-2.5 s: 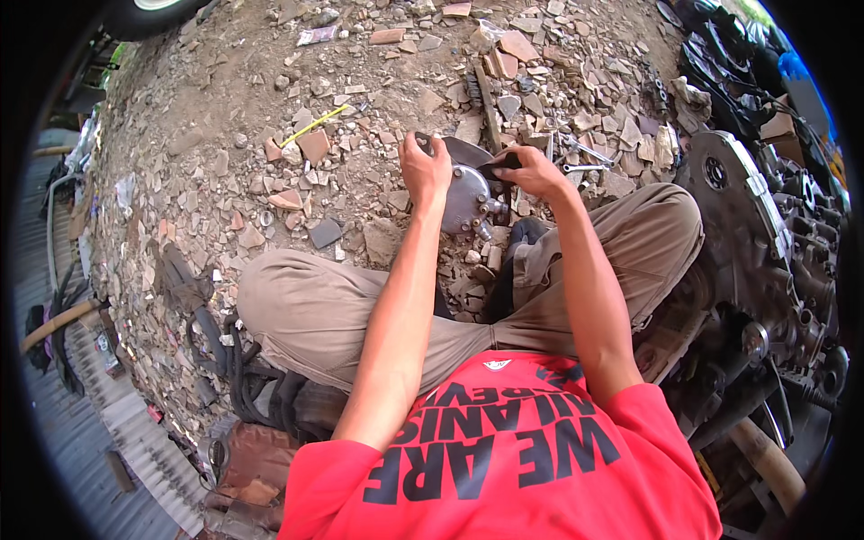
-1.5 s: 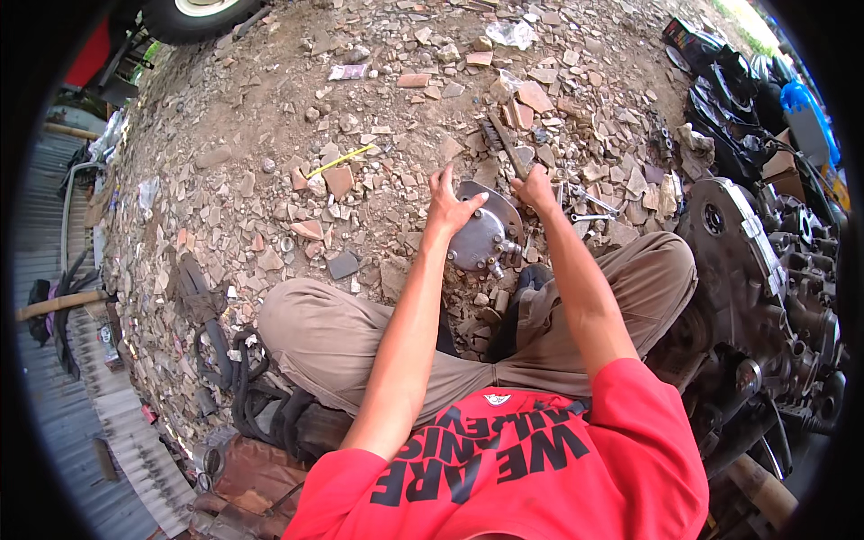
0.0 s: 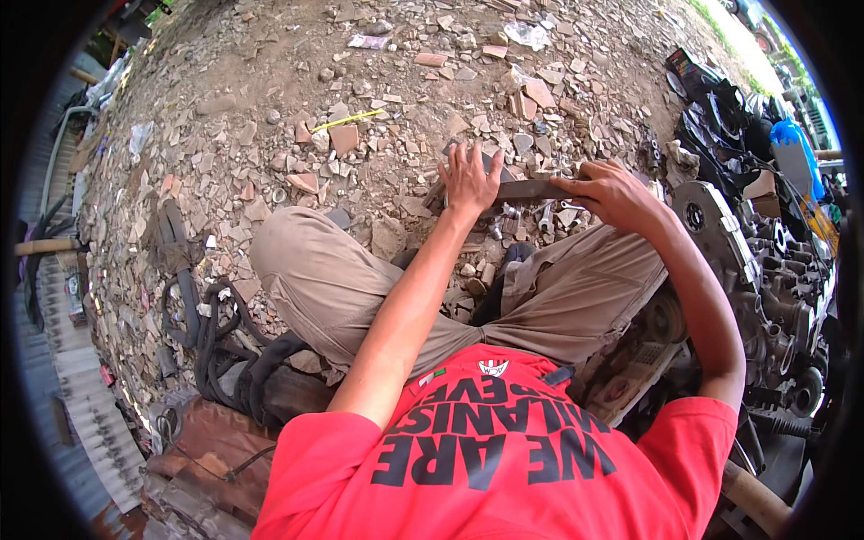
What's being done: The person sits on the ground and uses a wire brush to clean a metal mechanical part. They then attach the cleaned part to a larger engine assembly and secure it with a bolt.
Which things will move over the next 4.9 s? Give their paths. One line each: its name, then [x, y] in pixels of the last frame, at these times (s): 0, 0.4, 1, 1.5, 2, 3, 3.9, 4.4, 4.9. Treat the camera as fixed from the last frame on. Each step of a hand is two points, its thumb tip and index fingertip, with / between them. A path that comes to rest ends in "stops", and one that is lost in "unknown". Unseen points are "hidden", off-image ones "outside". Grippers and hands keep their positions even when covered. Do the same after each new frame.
wooden-handled wire brush: [537, 189] [520, 176] [533, 204] [528, 159] [478, 191] [522, 206] [496, 151] [497, 181] [531, 122]
left hand: [501, 153]/[476, 143] [464, 132]/[450, 128] [443, 142]/[443, 157] [381, 161]/[414, 160] [376, 115]/[397, 121] [414, 100]/[396, 85] [412, 91]/[393, 81] [416, 89]/[396, 79] [406, 91]/[386, 81]
right hand: [575, 203]/[554, 180] [563, 192]/[546, 163] [589, 211]/[565, 189] [568, 192]/[554, 159] [545, 212]/[521, 183] [573, 220]/[552, 186] [539, 181]/[527, 151] [548, 200]/[532, 173] [554, 171]/[557, 148]

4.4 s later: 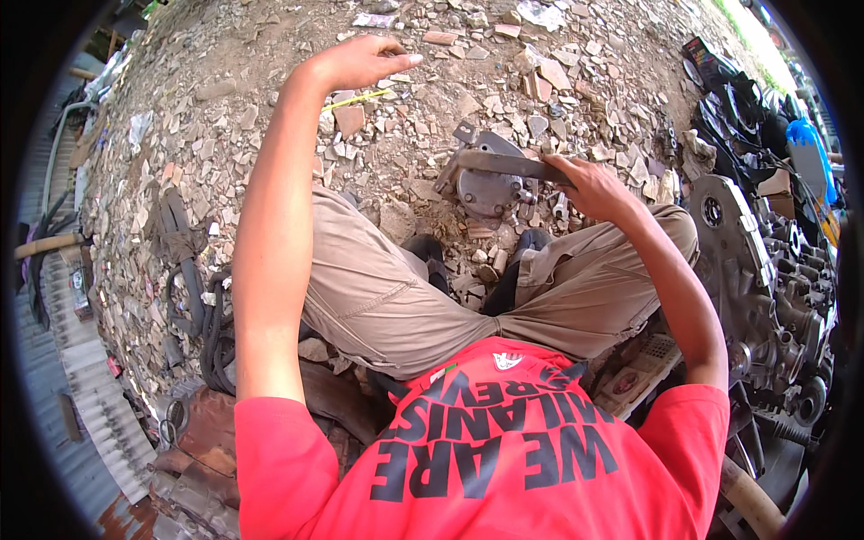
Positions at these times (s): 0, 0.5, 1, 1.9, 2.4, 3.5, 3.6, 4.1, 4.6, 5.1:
metal compressor with bracket and pulley: [489, 182] [489, 182] [485, 179] [500, 184] [496, 181] [490, 179] [488, 181] [485, 184] [480, 164] [508, 162]
wooden-handled wire brush: [512, 165] [548, 103] [520, 149] stops
left hand: [426, 67]/[404, 57] [414, 68]/[393, 58] [398, 91]/[380, 82] [489, 165]/[468, 153] [460, 135]/[463, 164] [415, 157]/[432, 177] [404, 181]/[426, 186] [440, 190]/[447, 187] [455, 173]/[439, 153] [455, 153]/[459, 156]
right hand: [565, 186]/[548, 157] [570, 156]/[574, 132] [484, 170]/[501, 135] [527, 141]/[533, 154] [522, 146]/[524, 165] [487, 151]/[506, 159] [486, 149]/[504, 158] [504, 146]/[511, 168] [530, 160]/[512, 172] [567, 173]/[560, 184]

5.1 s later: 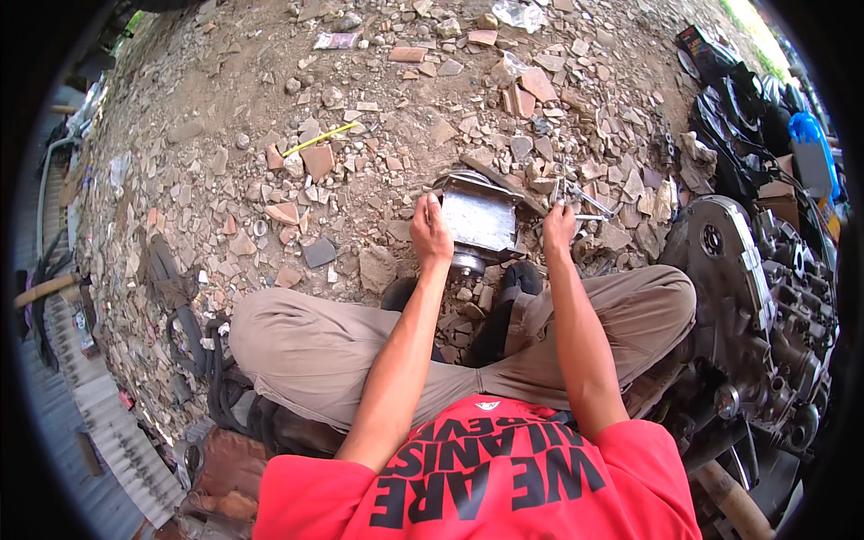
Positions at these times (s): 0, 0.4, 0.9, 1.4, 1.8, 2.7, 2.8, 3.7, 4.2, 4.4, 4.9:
metal compressor with bracket and pulley: [477, 224] [471, 225] [470, 224] [470, 222] [468, 224] [463, 225] [464, 227] [453, 230] stops
left hand: [424, 199]/[431, 197] [420, 192]/[434, 192] [421, 193]/[433, 199] [423, 191]/[433, 198] [424, 190]/[431, 198] [422, 186]/[428, 192] [431, 176]/[432, 184] [473, 196]/[445, 183] stops
right hand: [551, 196]/[544, 206] [570, 216]/[581, 219] [543, 196]/[547, 204] [571, 199]/[564, 206] [597, 192]/[597, 194] [515, 197]/[511, 208] [516, 183]/[500, 195] [491, 187]/[479, 198] [562, 283]/[567, 284] [549, 287]/[555, 287] [562, 298]/[572, 307]

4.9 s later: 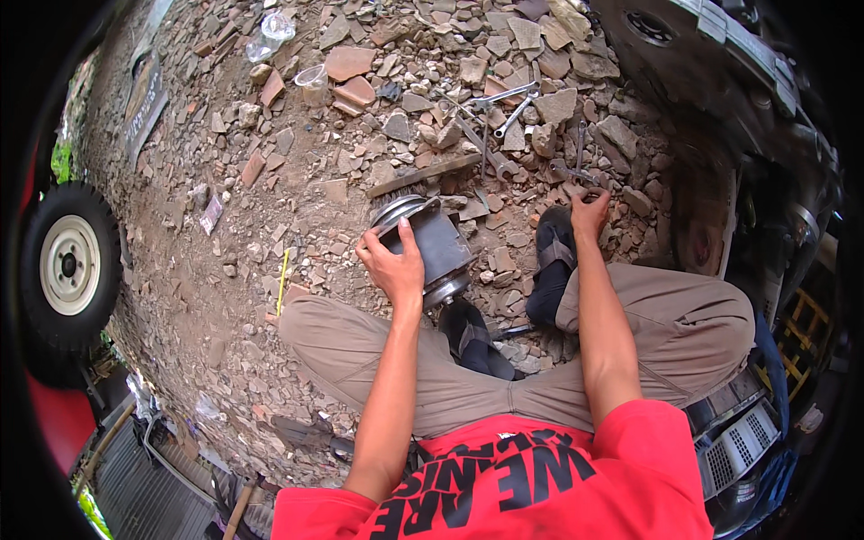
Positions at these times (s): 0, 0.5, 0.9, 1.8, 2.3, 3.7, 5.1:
metal compressor with bracket and pulley: [429, 248] [430, 247] [431, 245] [429, 286] [429, 286] [425, 264] [433, 260]
folded brown sandpaper: hidden hidden [439, 140] [407, 209] [401, 240] [436, 270] [446, 230]
left hand: [404, 221]/[378, 230] [404, 222]/[379, 229] [393, 226]/[362, 234] [391, 219]/[385, 199] [388, 238]/[384, 228] [398, 273]/[384, 277] [388, 287]/[375, 286]
right hand: [575, 190]/[591, 188] [532, 126]/[539, 113] [432, 123]/[433, 127] [395, 183]/[392, 169] [407, 249]/[390, 232] [464, 328]/[436, 269] [454, 201]/[433, 202]

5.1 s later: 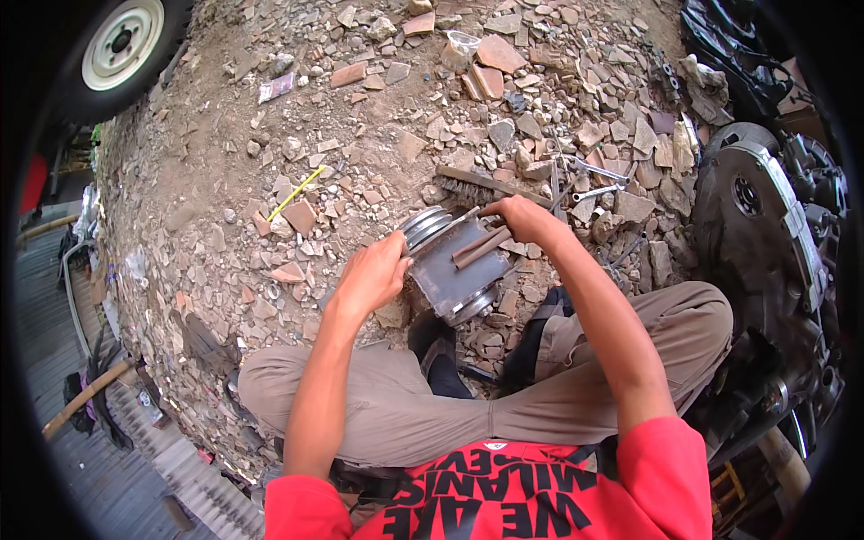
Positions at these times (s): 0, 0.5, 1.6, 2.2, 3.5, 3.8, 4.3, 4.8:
metal compressor with bracket and pulley: [458, 265] [462, 254] [456, 280] [452, 264] [457, 242] [450, 245] [463, 244] [464, 250]
folded brown sandpaper: [481, 247] [491, 195] [478, 217] [405, 189] [463, 241] [485, 230] [457, 240] [472, 271]
left hand: [408, 261]/[397, 252] [416, 243]/[405, 234] [462, 217]/[470, 210] [423, 199]/[408, 196] [410, 237]/[417, 233] [421, 232]/[416, 235] [437, 231]/[421, 237] [448, 238]/[423, 244]
right hand: [504, 227]/[485, 216] [503, 217]/[504, 206] [492, 212]/[484, 201] [478, 232]/[476, 208] [417, 314]/[451, 246] [424, 303]/[463, 238] [415, 321]/[448, 248] [423, 337]/[468, 266]

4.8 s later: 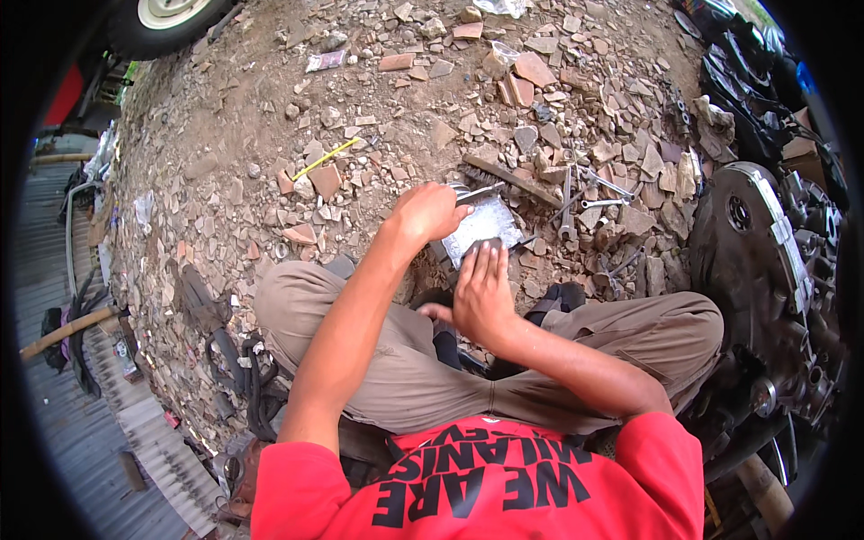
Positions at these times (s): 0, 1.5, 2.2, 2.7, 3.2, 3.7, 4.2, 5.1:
folded brown sandpaper: [485, 247] [456, 233] [508, 213] [494, 204] [477, 222] [495, 207] [515, 243] [558, 178]
left hand: [468, 211]/[443, 215] [486, 202]/[442, 217] [482, 200]/[439, 217] [482, 198]/[438, 215] [484, 196]/[439, 213] [472, 176]/[440, 196] [477, 188]/[454, 190] [470, 243]/[479, 187]
right hand: [428, 304]/[481, 243] [421, 275]/[450, 220] [442, 259]/[491, 229] [428, 270]/[472, 215] [424, 290]/[464, 234] [451, 249]/[479, 213] [528, 247]/[518, 243] [565, 198]/[563, 193]

